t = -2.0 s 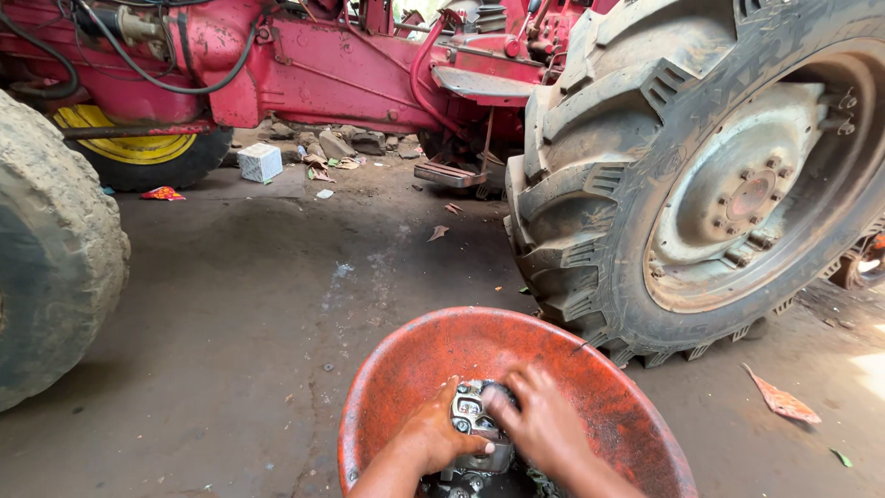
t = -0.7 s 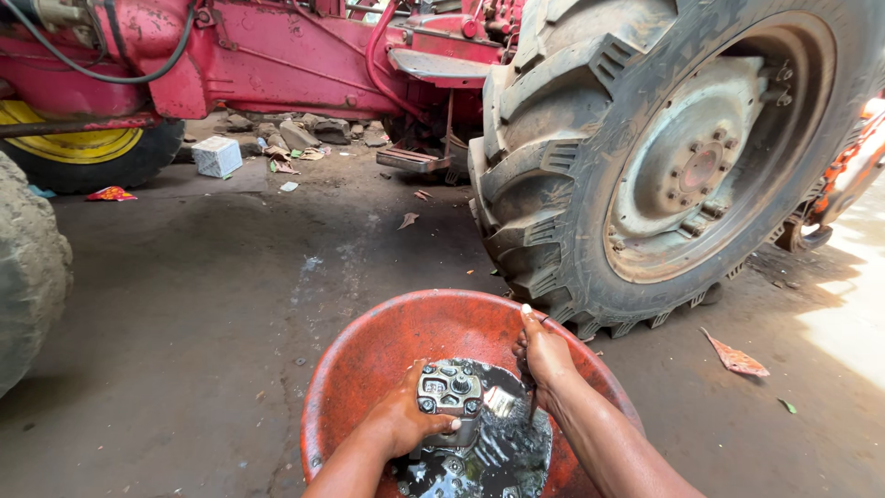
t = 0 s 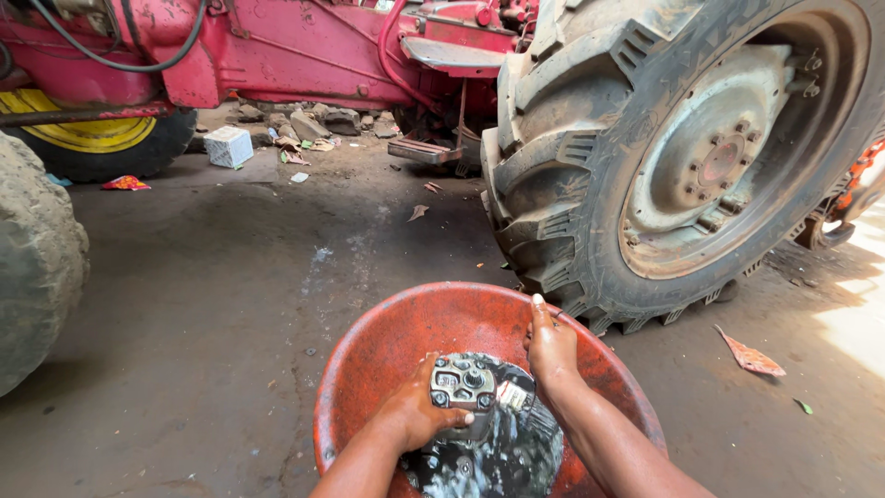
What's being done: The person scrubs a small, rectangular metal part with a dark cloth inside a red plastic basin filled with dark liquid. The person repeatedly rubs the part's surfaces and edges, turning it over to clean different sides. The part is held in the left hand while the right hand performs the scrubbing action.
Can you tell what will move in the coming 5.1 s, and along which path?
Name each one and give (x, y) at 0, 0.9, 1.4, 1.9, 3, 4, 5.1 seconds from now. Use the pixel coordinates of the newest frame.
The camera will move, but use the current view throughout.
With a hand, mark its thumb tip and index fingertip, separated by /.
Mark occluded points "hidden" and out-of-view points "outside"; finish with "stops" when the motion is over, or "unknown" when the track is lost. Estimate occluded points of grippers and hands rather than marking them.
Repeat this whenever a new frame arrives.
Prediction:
rectangular metal pump part: (463, 391) (456, 392) (460, 393) (451, 413) (453, 392) (462, 387) (460, 402)
dark cloth: (506, 356) (453, 360) (460, 327) (430, 379) (462, 400) (483, 341) (462, 372)
left hand: (466, 424)/(423, 349) (469, 422)/(429, 349) (463, 424)/(428, 352) (465, 424)/(431, 370) (460, 433)/(425, 353) (475, 424)/(438, 339) (474, 431)/(442, 345)
right hand: (538, 301)/(534, 337) (448, 372)/(477, 360) (457, 310)/(460, 319) (438, 373)/(444, 369) (473, 422)/(466, 392) (497, 338)/(492, 336) (465, 383)/(464, 368)

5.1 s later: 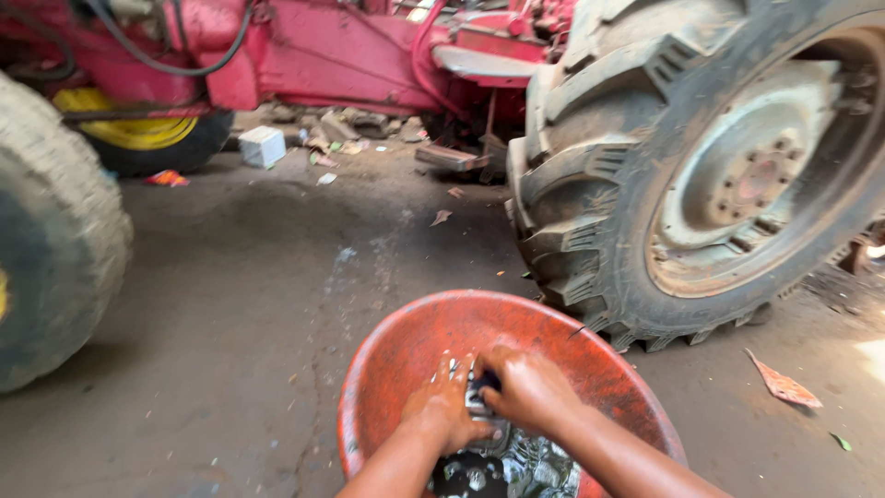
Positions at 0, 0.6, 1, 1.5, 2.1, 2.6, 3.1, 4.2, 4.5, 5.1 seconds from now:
rectangular metal pump part: (483, 412) (483, 411) (485, 416) (485, 420) (486, 411) (491, 403) (488, 405) hidden hidden (439, 306)
dark cloth: (485, 382) (480, 379) (486, 381) (491, 390) (481, 372) (508, 374) (505, 368) hidden hidden (496, 282)
left hand: (497, 443)/(465, 353) (496, 442)/(466, 349) (500, 437)/(468, 350) (497, 442)/(466, 358) (502, 442)/(466, 352) (501, 443)/(466, 351) (500, 444)/(464, 354) (384, 329)/(368, 256) (391, 324)/(374, 254) (450, 346)/(411, 268)
right hand: (489, 394)/(487, 378) (481, 386)/(475, 368) (487, 385)/(484, 367) (491, 394)/(485, 374) (485, 358)/(494, 361) (520, 375)/(509, 364) (513, 373)/(508, 362) unknown

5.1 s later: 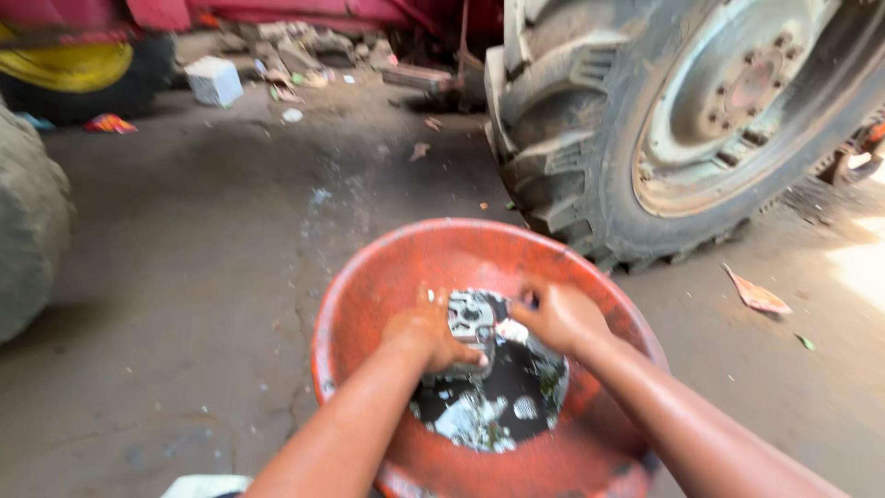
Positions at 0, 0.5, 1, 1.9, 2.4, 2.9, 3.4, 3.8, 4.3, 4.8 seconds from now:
rectangular metal pump part: (470, 325) (523, 441) (522, 442) (528, 439) (526, 434) (524, 443) (526, 430) (521, 432) (528, 428) (528, 436)
dark cloth: (527, 300) outside (585, 447) (567, 493) (563, 425) (556, 413) (548, 407) (551, 416) (562, 413) (554, 401)
left hand: (482, 366)/(441, 287) (521, 479)/(502, 389) (528, 476)/(508, 386) (533, 477)/(514, 383) stops
right hand: (513, 318)/(523, 310) outside/(561, 490) (576, 462)/(569, 438) outside/(569, 494) (545, 421)/(546, 405) (546, 412)/(552, 408) (539, 412)/(549, 403) (534, 417)/(550, 414) (536, 410)/(555, 415) (533, 398)/(552, 409)

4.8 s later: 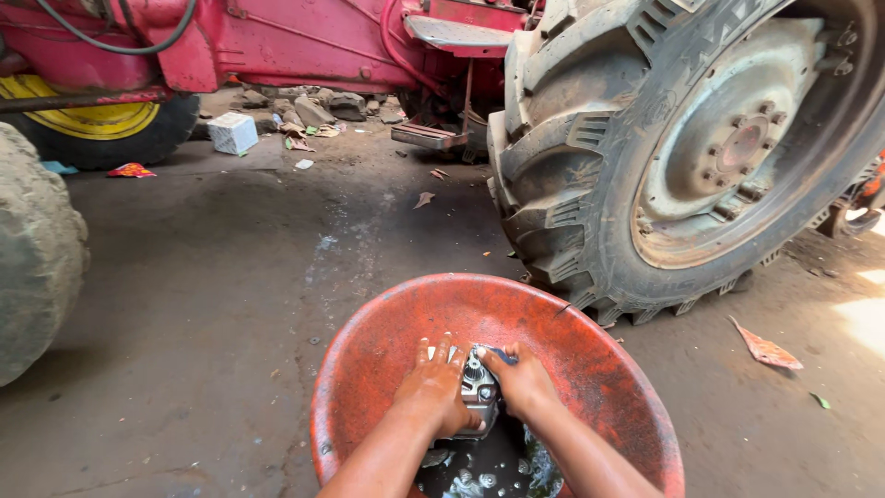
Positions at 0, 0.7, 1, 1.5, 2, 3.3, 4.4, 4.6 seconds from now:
dark cloth: (502, 357) (507, 379) (501, 363) (498, 360) (496, 355) (504, 446) (510, 403) (491, 386)
right hand: (482, 355)/(501, 364) (486, 371)/(500, 376) (483, 368)/(505, 363) (480, 368)/(504, 358) (482, 361)/(501, 363) (511, 453)/(504, 436) (502, 388)/(502, 375) (490, 379)/(493, 369)

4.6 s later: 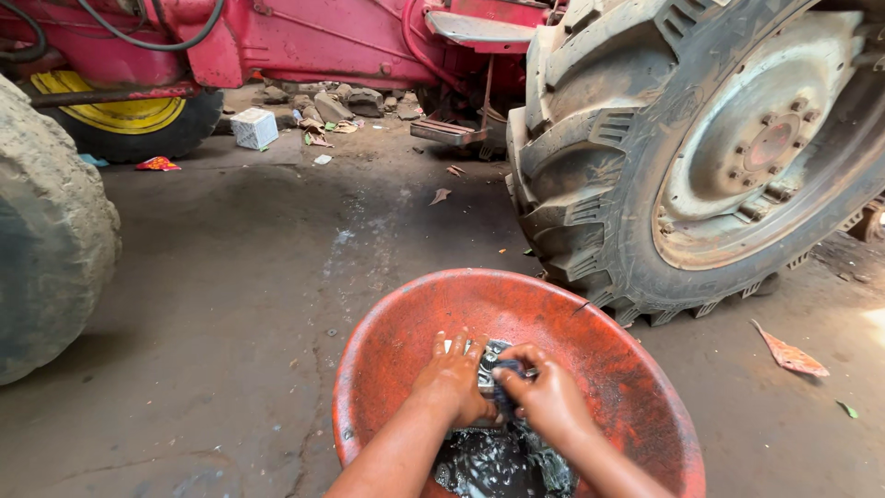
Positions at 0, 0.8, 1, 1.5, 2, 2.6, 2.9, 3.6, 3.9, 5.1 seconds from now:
rectangular metal pump part: (487, 383) (483, 401) (477, 398) (483, 398) (485, 400) (489, 401) (494, 381) (494, 386) (492, 393) (490, 379)
dark cloth: (507, 376) (541, 412) (514, 365) (507, 356) (507, 373) (534, 429) (535, 433) (532, 368) (515, 408) (528, 438)
left hand: (498, 425)/(477, 335) (495, 383)/(440, 379) (466, 368)/(443, 376) (469, 374)/(438, 351) (478, 379)/(431, 354) (505, 430)/(477, 339) (516, 402)/(467, 336) (501, 420)/(478, 335) (482, 419)/(481, 343) (467, 408)/(463, 355)
right hand: (507, 370)/(510, 360) (535, 430)/(529, 414) (514, 374)/(515, 364) (502, 364)/(512, 346) (508, 386)/(509, 364) (545, 454)/(537, 429) (538, 437)/(529, 422) (524, 364)/(531, 360) (518, 395)/(519, 393) (534, 451)/(529, 430)

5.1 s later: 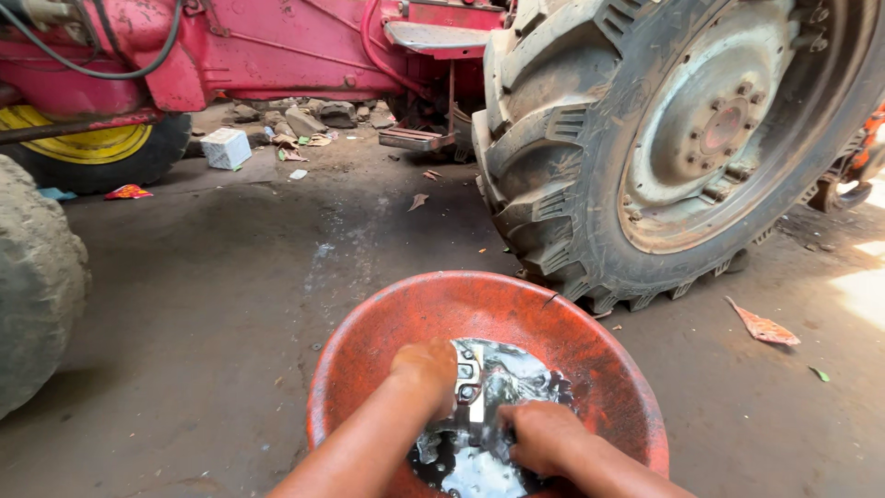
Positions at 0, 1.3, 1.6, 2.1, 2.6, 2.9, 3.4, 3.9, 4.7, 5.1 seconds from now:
rectangular metal pump part: (467, 379) (467, 385) (465, 386) (467, 384) (467, 390) (467, 400) (466, 395) stops
dark cloth: (509, 433) (488, 364) (492, 373) (484, 341) (490, 353) (482, 357) (477, 347) (483, 347) (478, 343) (478, 340)
left hand: (445, 409)/(440, 358) (444, 411)/(449, 350) (443, 421)/(446, 354) (451, 420)/(448, 355) (449, 421)/(446, 354) stops
right hand: (515, 445)/(510, 425) (488, 355)/(491, 356) (481, 360)/(486, 360) (482, 345)/(487, 336) (485, 355)/(486, 347) (486, 354)/(490, 345) (479, 350)/(480, 340) (479, 356)/(478, 347) (481, 359)/(477, 349) (470, 352)/(468, 344)

